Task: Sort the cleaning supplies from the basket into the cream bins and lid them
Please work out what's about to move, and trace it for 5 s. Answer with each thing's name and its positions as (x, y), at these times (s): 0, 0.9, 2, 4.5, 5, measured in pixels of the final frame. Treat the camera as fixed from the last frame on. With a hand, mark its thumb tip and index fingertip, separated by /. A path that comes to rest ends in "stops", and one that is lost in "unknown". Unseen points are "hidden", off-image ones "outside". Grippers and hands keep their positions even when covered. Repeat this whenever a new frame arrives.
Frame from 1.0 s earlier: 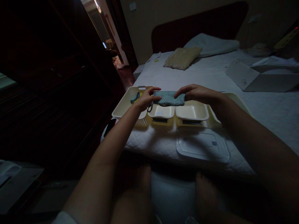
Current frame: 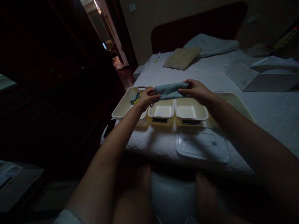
teal patterned folding umbrella: (171, 91) (184, 92) (164, 98) (160, 106) (160, 106)
left hand: (162, 96)/(159, 91) (174, 98)/(171, 93) (158, 101)/(157, 98) (160, 109)/(161, 110) (150, 106)/(152, 105)
right hand: (177, 91)/(180, 86) (192, 91)/(197, 85) (171, 98)/(171, 95) unknown

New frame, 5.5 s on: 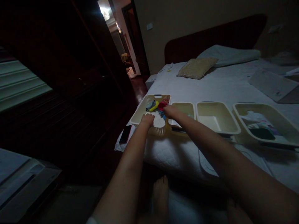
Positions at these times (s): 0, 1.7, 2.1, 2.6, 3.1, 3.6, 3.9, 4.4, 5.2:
clear bottle with blue cap and label: (162, 114) hidden (160, 112) (159, 110) (157, 111) (158, 116) (156, 112) (163, 106) (176, 104)
left hand: (153, 123)/(153, 119) (152, 118)/(151, 118) (152, 121)/(150, 119) (152, 119)/(151, 119) (150, 120)/(150, 118) (153, 120)/(152, 117) (159, 118)/(156, 112) (167, 111)/(163, 108) (181, 103)/(178, 103)

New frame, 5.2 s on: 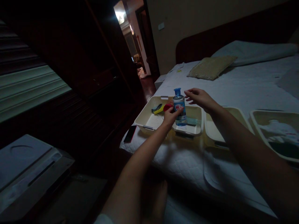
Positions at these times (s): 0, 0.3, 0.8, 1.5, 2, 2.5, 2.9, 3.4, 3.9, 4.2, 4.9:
clear bottle with blue cap and label: (179, 108) (180, 110) (180, 112) (184, 105) (185, 103) (184, 103) (183, 104) (186, 107) (187, 109) (185, 108) (189, 103)
left hand: (184, 108)/(182, 108) (184, 109)/(182, 108) (185, 112)/(182, 111) (187, 114)/(180, 109) (191, 114)/(182, 108) (190, 115)/(182, 110) (188, 109)/(186, 108) (187, 110)/(187, 110) (187, 112)/(191, 111) (187, 111)/(189, 110) (195, 115)/(186, 109)
right hand: (183, 92)/(184, 94) (179, 97)/(181, 96) (176, 102)/(180, 101) (180, 98)/(189, 95) (180, 96)/(189, 93) (176, 99)/(185, 96) (183, 89)/(186, 91) (184, 94)/(182, 98) (183, 97)/(185, 98) (182, 99)/(187, 95) (182, 97)/(194, 91)

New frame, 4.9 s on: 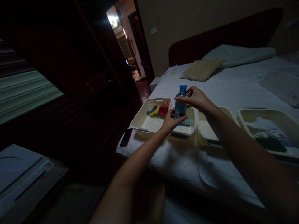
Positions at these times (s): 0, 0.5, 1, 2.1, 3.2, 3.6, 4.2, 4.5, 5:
clear bottle with blue cap and label: (181, 105) (178, 107) (178, 107) (181, 109) (178, 106) (179, 107) (181, 108) (180, 108) (182, 110)
left hand: (187, 116)/(178, 110) (186, 118)/(177, 114) (182, 111)/(181, 110) (188, 114)/(183, 112) (183, 110)/(180, 110) (183, 111)/(181, 110) (183, 120)/(181, 116) (183, 121)/(180, 116) (185, 123)/(183, 120)
right hand: (174, 99)/(184, 93) (172, 102)/(179, 97) (176, 98)/(177, 97) (176, 101)/(181, 98) (178, 99)/(177, 98) (178, 100)/(176, 99) (180, 101)/(182, 97) (180, 100)/(180, 98) (181, 98)/(181, 99)

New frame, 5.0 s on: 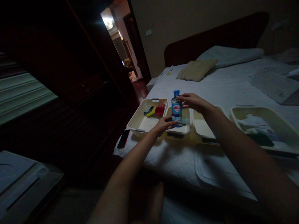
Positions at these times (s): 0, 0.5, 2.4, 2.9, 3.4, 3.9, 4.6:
clear bottle with blue cap and label: (177, 110) (180, 110) hidden (183, 134) (182, 129) (182, 124) (182, 124)

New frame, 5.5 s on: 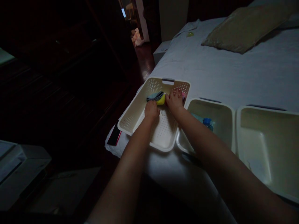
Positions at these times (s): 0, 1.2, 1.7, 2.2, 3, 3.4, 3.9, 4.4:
red bottle with white label: (177, 98) (165, 103) (172, 100) (225, 122) (246, 142) (228, 147) (222, 168) (235, 181)
right hand: (168, 99)/(167, 94) (163, 108)/(166, 98) (171, 97)/(173, 90) (259, 107)/(224, 110) outside/(231, 131) (270, 133)/(247, 113) (246, 172)/(219, 122) (244, 200)/(216, 156)

